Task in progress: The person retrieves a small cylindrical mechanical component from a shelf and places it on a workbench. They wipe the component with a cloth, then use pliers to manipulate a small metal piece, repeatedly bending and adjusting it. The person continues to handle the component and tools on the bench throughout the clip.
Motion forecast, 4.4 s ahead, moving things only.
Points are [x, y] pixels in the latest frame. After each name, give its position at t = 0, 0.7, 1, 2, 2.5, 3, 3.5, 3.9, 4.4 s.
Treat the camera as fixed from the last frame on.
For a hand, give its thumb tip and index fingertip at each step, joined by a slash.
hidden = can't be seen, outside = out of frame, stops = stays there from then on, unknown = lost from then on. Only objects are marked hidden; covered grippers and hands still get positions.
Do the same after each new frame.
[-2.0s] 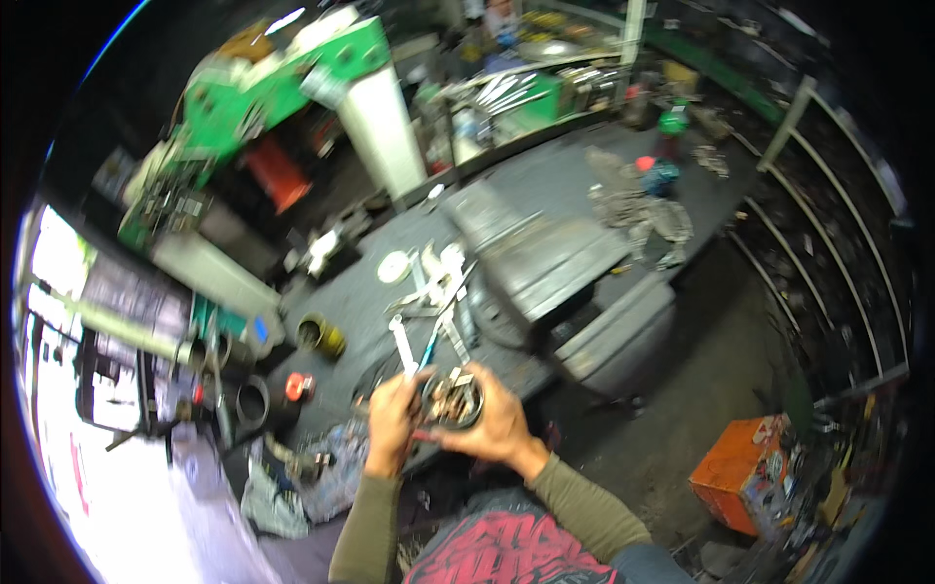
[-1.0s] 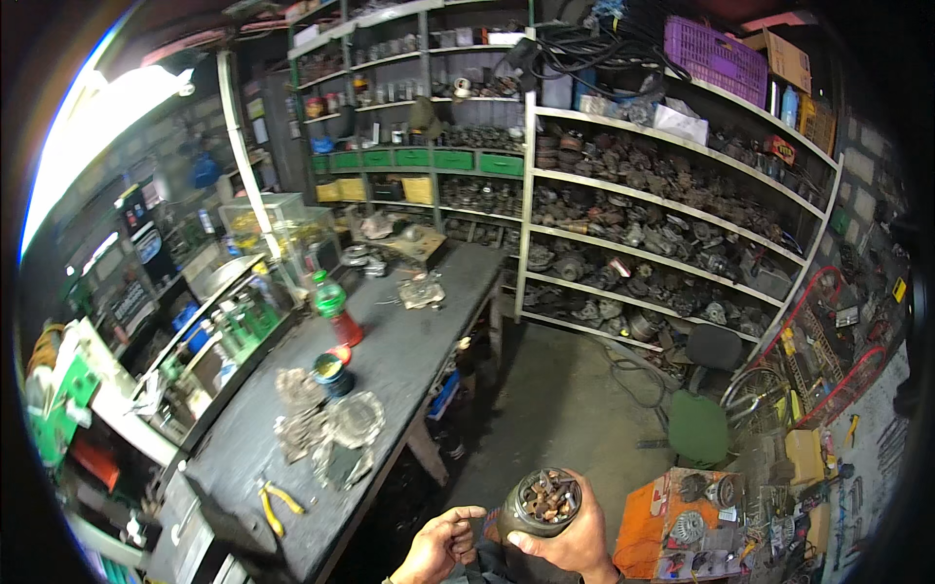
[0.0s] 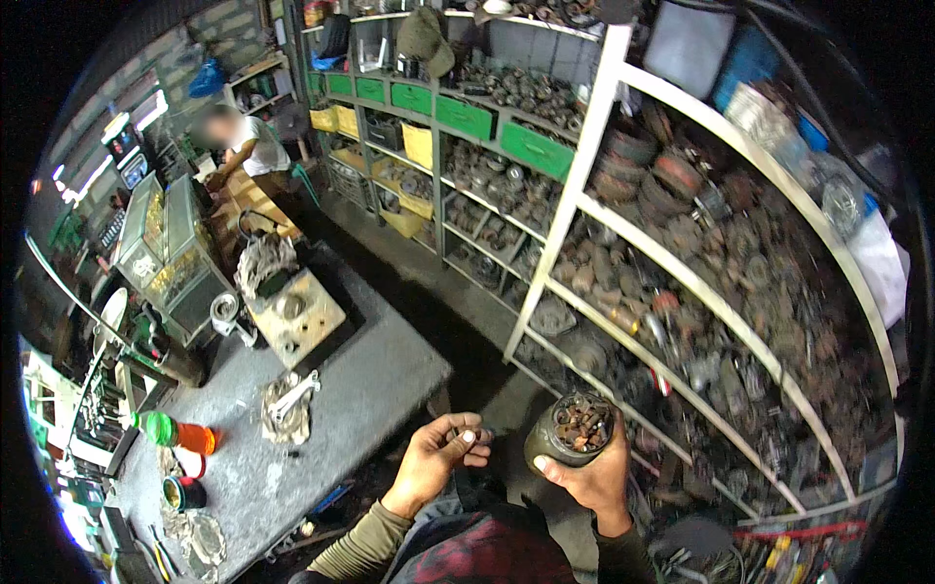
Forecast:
glass jar of small metal parts: [571, 432] [427, 94] [385, 40] [401, 0] hidden hidden hidden hidden hidden
left hand: [469, 432]/[481, 420] [416, 184]/[431, 185] [378, 106]/[392, 107] [342, 129]/[355, 133] [343, 151]/[351, 149] [386, 207]/[388, 206] [401, 498]/[373, 473] outside outside
right hand: [536, 460]/[578, 411] [415, 102]/[428, 79] [373, 42]/[375, 31] outside outside [313, 52]/[312, 54] [349, 406]/[376, 423] [428, 580]/outside outside

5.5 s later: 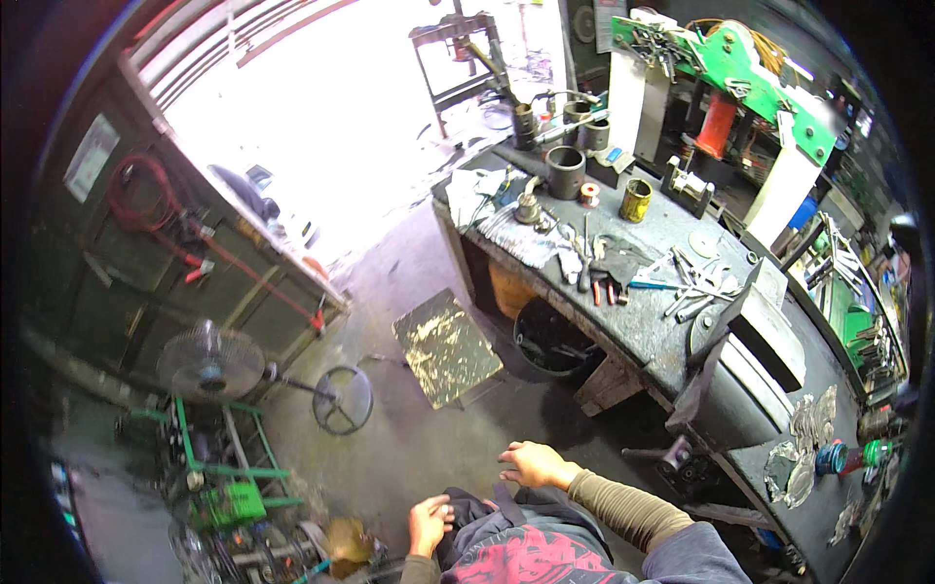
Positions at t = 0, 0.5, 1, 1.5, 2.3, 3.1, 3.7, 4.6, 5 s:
navy and yellow plaid rag: [476, 194] [476, 194] [476, 194] [476, 194] [476, 194] [476, 194] [476, 194] [462, 195] [480, 225]
stool with worn square seat: [447, 347] [447, 347] [447, 347] [462, 334] hidden hidden hidden hidden hidden
left hand: [445, 508]/[448, 498] [416, 431]/[423, 431] [435, 337]/[441, 336] [506, 243]/[512, 237] [523, 248]/[527, 238] [528, 240]/[534, 229] [513, 224]/[514, 215] [458, 193]/[466, 185] [486, 235]/[491, 234]
right hand: [502, 476]/[500, 458] [529, 467]/[525, 479] [517, 386]/[521, 386] [473, 351]/[485, 354] [492, 359]/[495, 357] [509, 221]/[514, 217] [536, 200]/[544, 200] [501, 216]/[504, 213] [487, 239]/[491, 233]

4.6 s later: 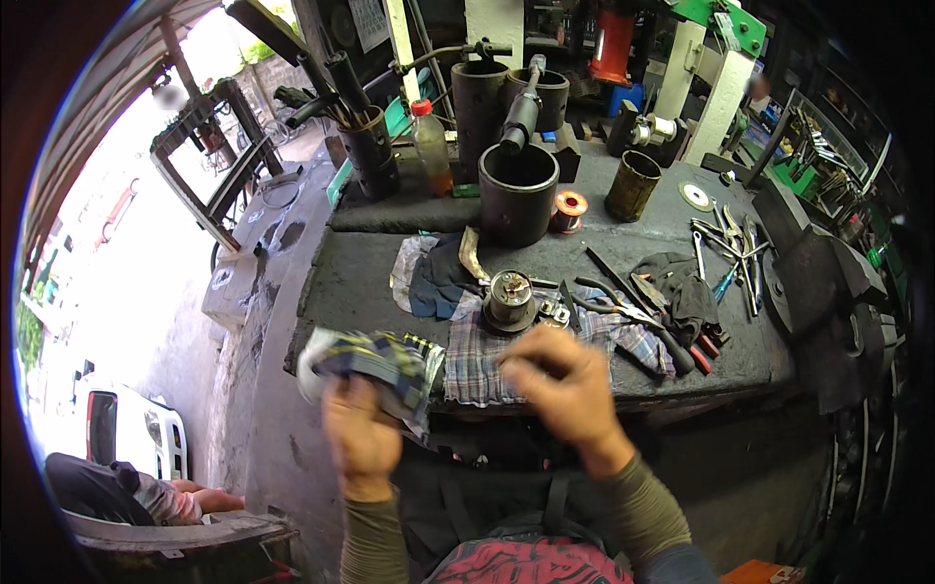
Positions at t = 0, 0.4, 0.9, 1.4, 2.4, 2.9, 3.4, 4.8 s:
navy and yellow plaid rag: [368, 372] [443, 400] [474, 437] [485, 423] [494, 414] [505, 409] [504, 407] [513, 426]
small copper contact bolt: hidden [477, 415] hidden hidden hidden hidden hidden [520, 446]
left hand: [361, 375]/[359, 343] [468, 410]/[469, 397] [439, 416]/[455, 395] [477, 414]/[480, 414] [489, 422]/[488, 419] [495, 412]/[499, 412] [496, 409]/[500, 409] [507, 432]/[507, 428]
right hand: [506, 372]/[501, 359] [485, 420]/[485, 406] [495, 440]/[494, 426] [502, 423]/[504, 412] [507, 426]/[515, 416] [514, 415]/[524, 406] [513, 417]/[523, 410] [519, 456]/[527, 439]

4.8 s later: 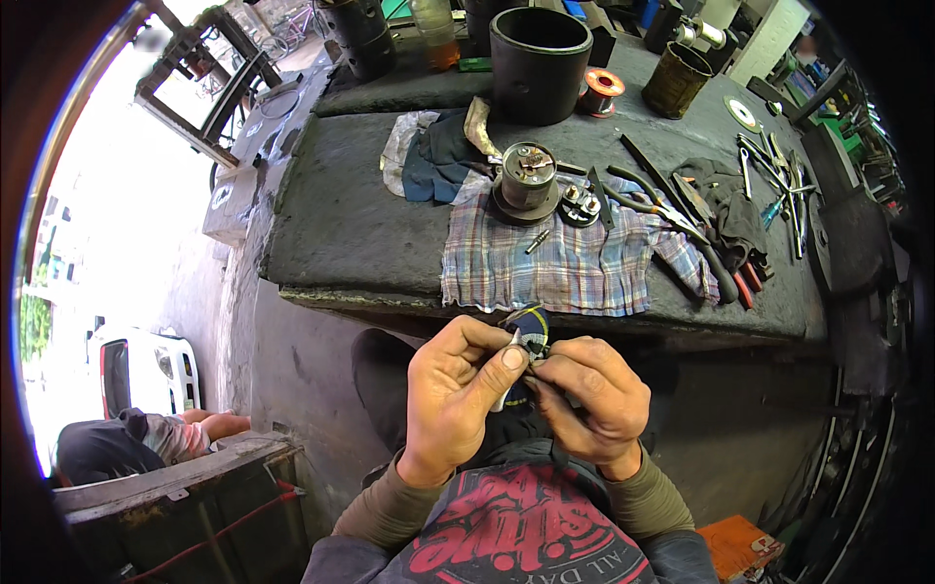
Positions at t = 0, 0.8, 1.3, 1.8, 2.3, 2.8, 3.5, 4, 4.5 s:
navy and yellow plaid rag: [523, 343] [532, 354] [523, 352] [539, 359] [532, 342] [524, 361] [526, 339] [513, 359] [520, 348]
small copper contact bolt: [530, 371] [546, 366] [538, 367] [557, 364] [540, 373] [540, 376] [552, 376] [545, 375] [568, 362]
left hand: [515, 351]/[515, 346] [523, 353]/[530, 346] [519, 355]/[522, 339] [533, 357]/[536, 337] [532, 368]/[532, 351] [523, 371]/[527, 350] [539, 382]/[543, 362] [512, 365]/[518, 330] [528, 376]/[527, 350]
right hand: [528, 383]/[540, 363] [535, 381]/[549, 361] [542, 377]/[546, 359] [547, 386]/[554, 363] [535, 387]/[544, 373] [531, 393]/[539, 373] [546, 392]/[550, 368] [545, 388]/[544, 377] [582, 363]/[554, 355]

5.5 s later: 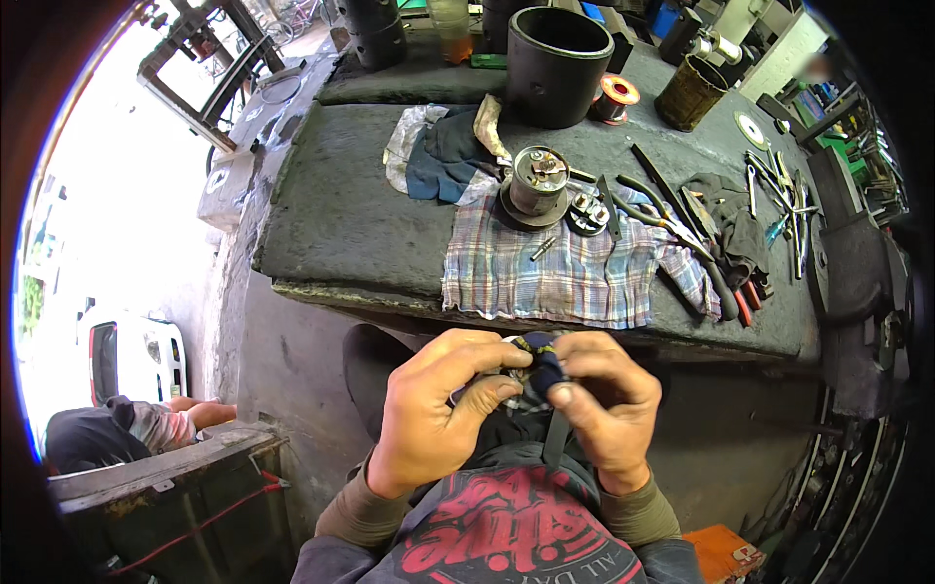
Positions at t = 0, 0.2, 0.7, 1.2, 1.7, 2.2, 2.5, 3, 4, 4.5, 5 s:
navy and yellow plaid rag: [536, 365] [522, 360] [546, 366] [510, 362] [500, 371] [521, 366] [518, 373] [519, 373] [525, 363] [521, 359] [539, 356]
left hand: [517, 382]/[519, 355] [508, 377]/[516, 347] [531, 360]/[536, 337] [487, 351]/[499, 320] [465, 350]/[486, 327] [503, 375]/[501, 336] [510, 389]/[505, 345] [522, 389]/[512, 345] [523, 382]/[507, 340] [513, 377]/[496, 338] [506, 378]/[492, 332]
right hand: [549, 387]/[558, 366] [528, 384]/[538, 359] [553, 339]/[568, 337] [545, 322]/[547, 312] [528, 400]/[532, 377] [553, 395]/[567, 379] [534, 384]/[545, 363] [542, 389]/[548, 369] [540, 385]/[553, 370] [531, 388]/[546, 376] [564, 398]/[579, 368]

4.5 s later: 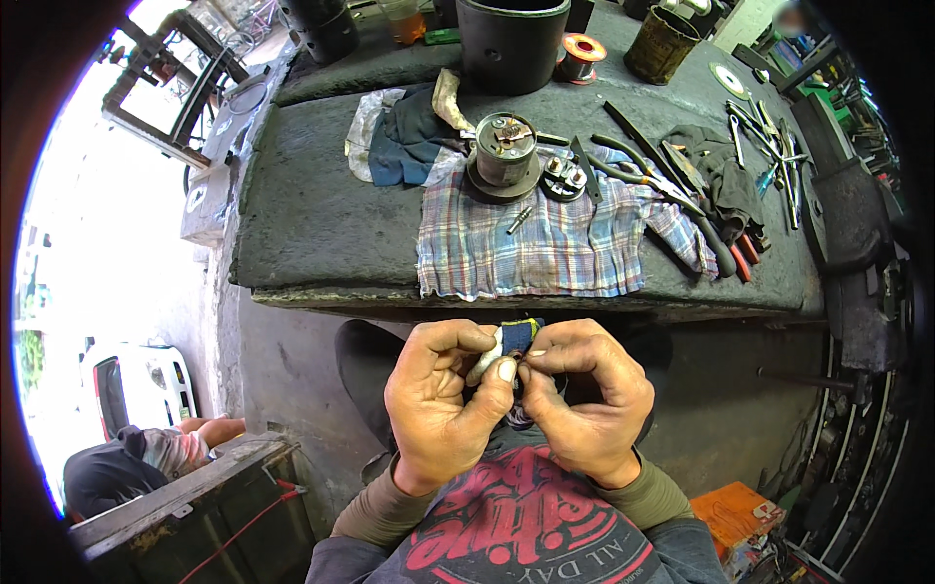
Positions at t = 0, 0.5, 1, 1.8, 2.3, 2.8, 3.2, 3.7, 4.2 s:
navy and yellow plaid rag: [510, 346] [529, 341] [497, 339] [522, 340] [546, 378] [545, 358] [539, 361] [549, 342] [542, 344]
small copper contact bolt: [519, 364] [512, 365] [533, 380] [538, 393] hidden hidden hidden hidden hidden
left hand: [504, 367]/[481, 328] [496, 369]/[476, 321] [509, 382]/[494, 341] [518, 387]/[518, 334] [544, 361]/[549, 324] [547, 341]/[541, 313] [535, 347]/[535, 320] [540, 327]/[537, 307] [536, 328]/[534, 306]
right hand: [525, 375]/[538, 362] [560, 383]/[572, 351] [536, 389]/[541, 368] [541, 398]/[549, 388] [567, 351]/[569, 351] [569, 336]/[561, 326] [562, 347]/[558, 343] [574, 325]/[570, 317] [566, 326]/[559, 320]

